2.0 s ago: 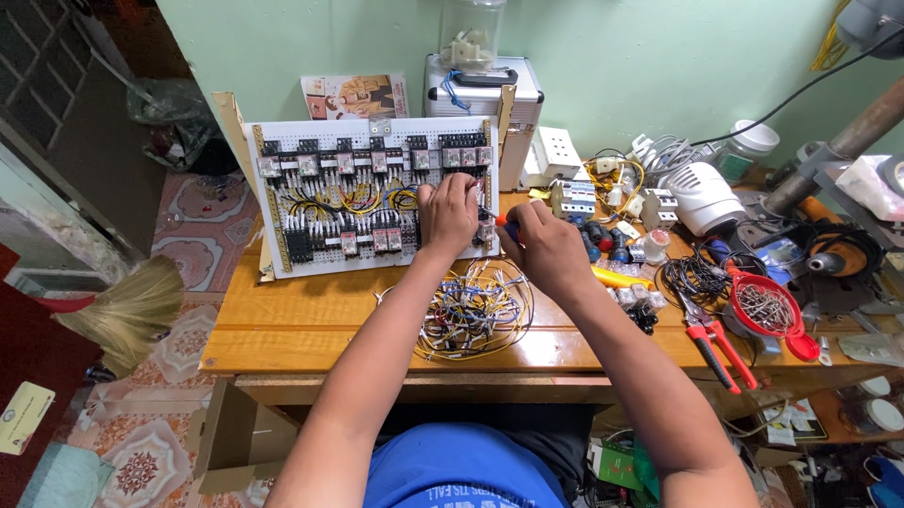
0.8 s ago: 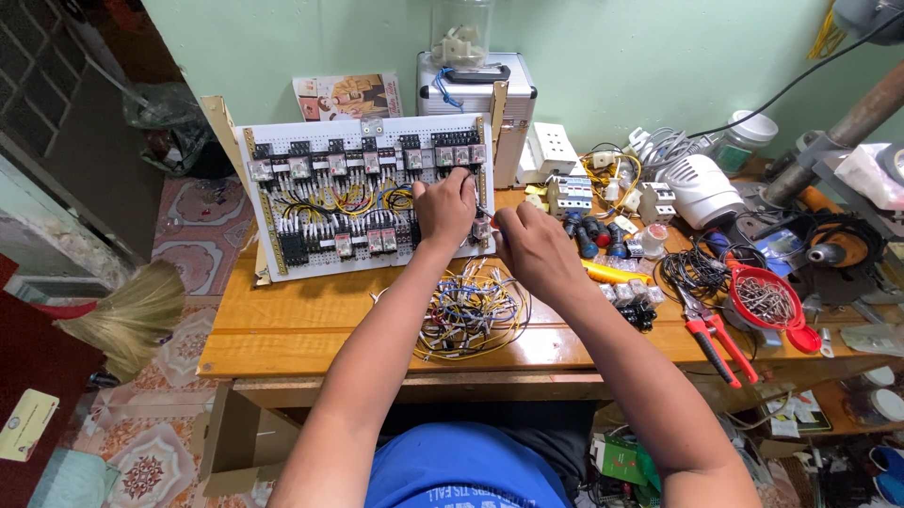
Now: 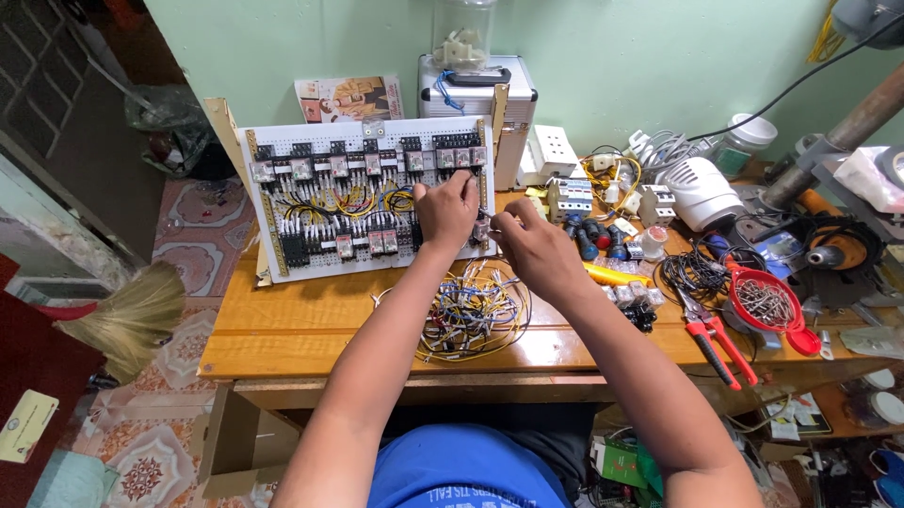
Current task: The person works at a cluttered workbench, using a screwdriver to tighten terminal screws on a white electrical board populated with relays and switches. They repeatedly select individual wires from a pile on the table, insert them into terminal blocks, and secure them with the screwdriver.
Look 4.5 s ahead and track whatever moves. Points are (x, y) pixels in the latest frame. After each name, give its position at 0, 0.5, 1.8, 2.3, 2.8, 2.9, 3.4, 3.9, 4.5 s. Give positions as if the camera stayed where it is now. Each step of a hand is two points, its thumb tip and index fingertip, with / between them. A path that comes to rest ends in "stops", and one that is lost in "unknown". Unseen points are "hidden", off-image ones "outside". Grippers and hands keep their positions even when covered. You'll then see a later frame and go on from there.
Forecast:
right hand: (497, 233)/(498, 229) (496, 239)/(498, 235) (505, 239)/(506, 214) (502, 233)/(503, 216) (499, 233)/(508, 212) (503, 236)/(502, 213) (500, 232)/(506, 219) (494, 233)/(502, 226) (496, 239)/(498, 216)

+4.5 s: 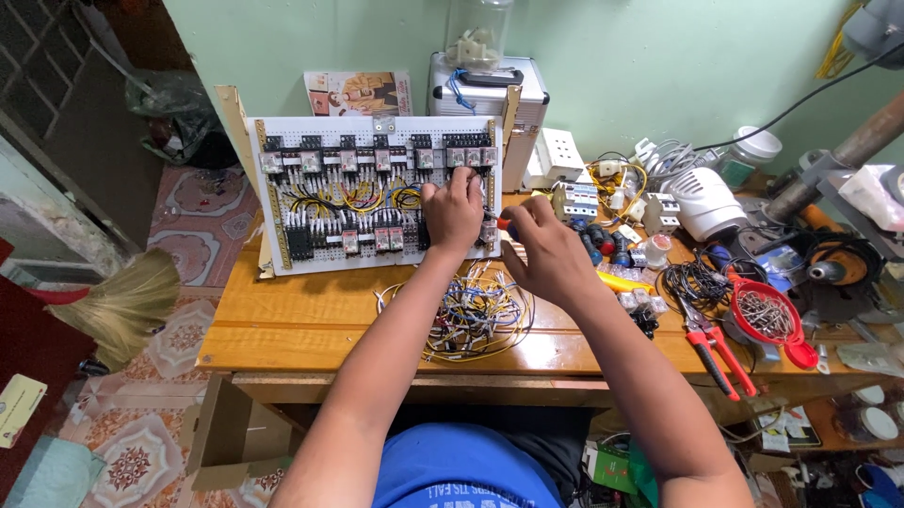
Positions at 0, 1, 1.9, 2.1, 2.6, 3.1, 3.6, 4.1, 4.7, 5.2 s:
blue and orange screwdriver: (506, 224) (503, 224) (506, 224) (507, 222) (512, 219) (497, 220) (526, 208) (519, 186) (513, 182) (505, 179)
left hand: (478, 178)/(473, 178) (488, 181)/(475, 178) (495, 194)/(480, 197) (495, 195)/(481, 198) (499, 192)/(482, 199) (487, 194)/(477, 195) (495, 196)/(487, 197) (495, 204)/(489, 205) stops
right hand: (503, 239)/(507, 216) (510, 237)/(503, 219) (508, 241)/(506, 217) (506, 236)/(511, 216) (509, 222)/(529, 219) (505, 233)/(502, 227) (525, 217)/(532, 209) (519, 191)/(531, 183) (513, 189)/(524, 177) (501, 191)/(514, 173)

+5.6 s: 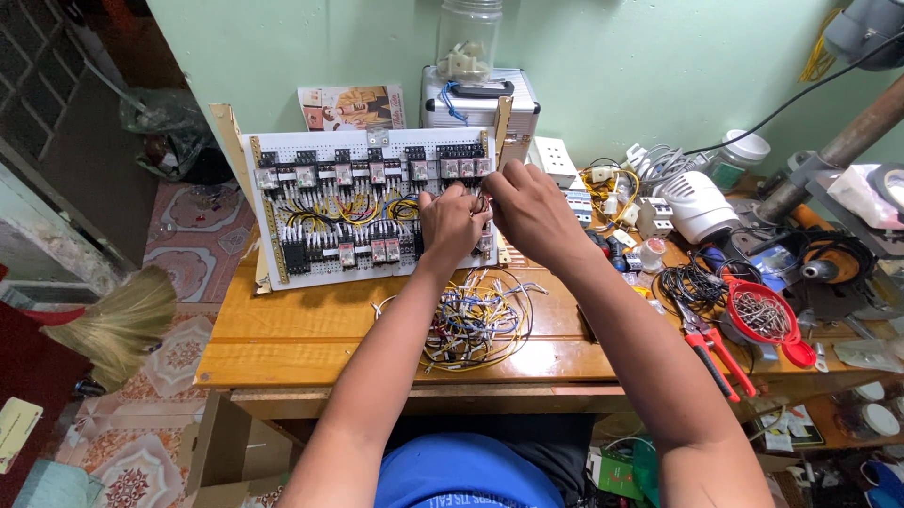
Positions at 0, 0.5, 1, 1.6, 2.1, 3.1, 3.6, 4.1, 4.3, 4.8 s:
short dark wire with white ends: (479, 205) (479, 203) (480, 203) (481, 203) (480, 203) (478, 207) (480, 219) (474, 315) stops
left hand: (488, 217)/(478, 220) (488, 216)/(477, 221) (490, 214)/(476, 220) (490, 217)/(476, 223) (490, 218)/(477, 222) (480, 217)/(476, 222) (497, 230)/(480, 229) (491, 322)/(481, 322) (482, 323)/(471, 319) (477, 318)/(471, 312)

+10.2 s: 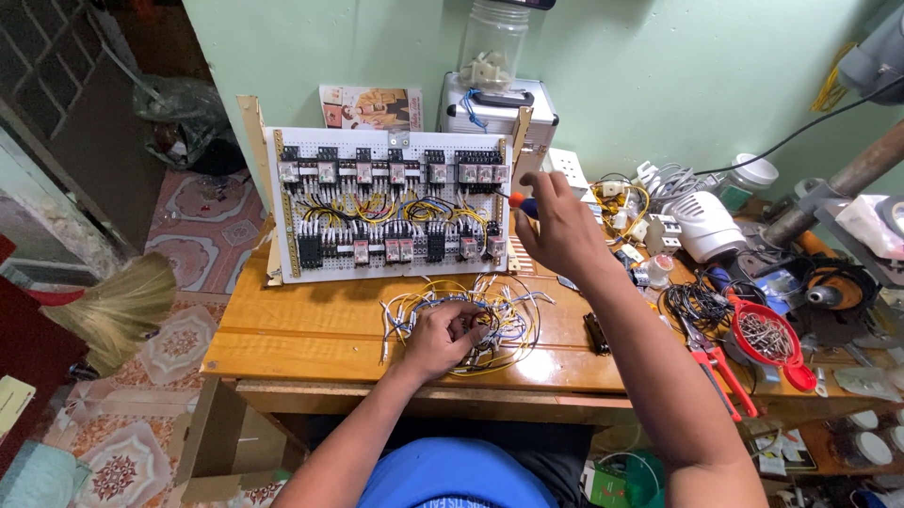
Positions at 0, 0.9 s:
right hand: (519, 211)/(525, 181) (523, 213)/(539, 199)

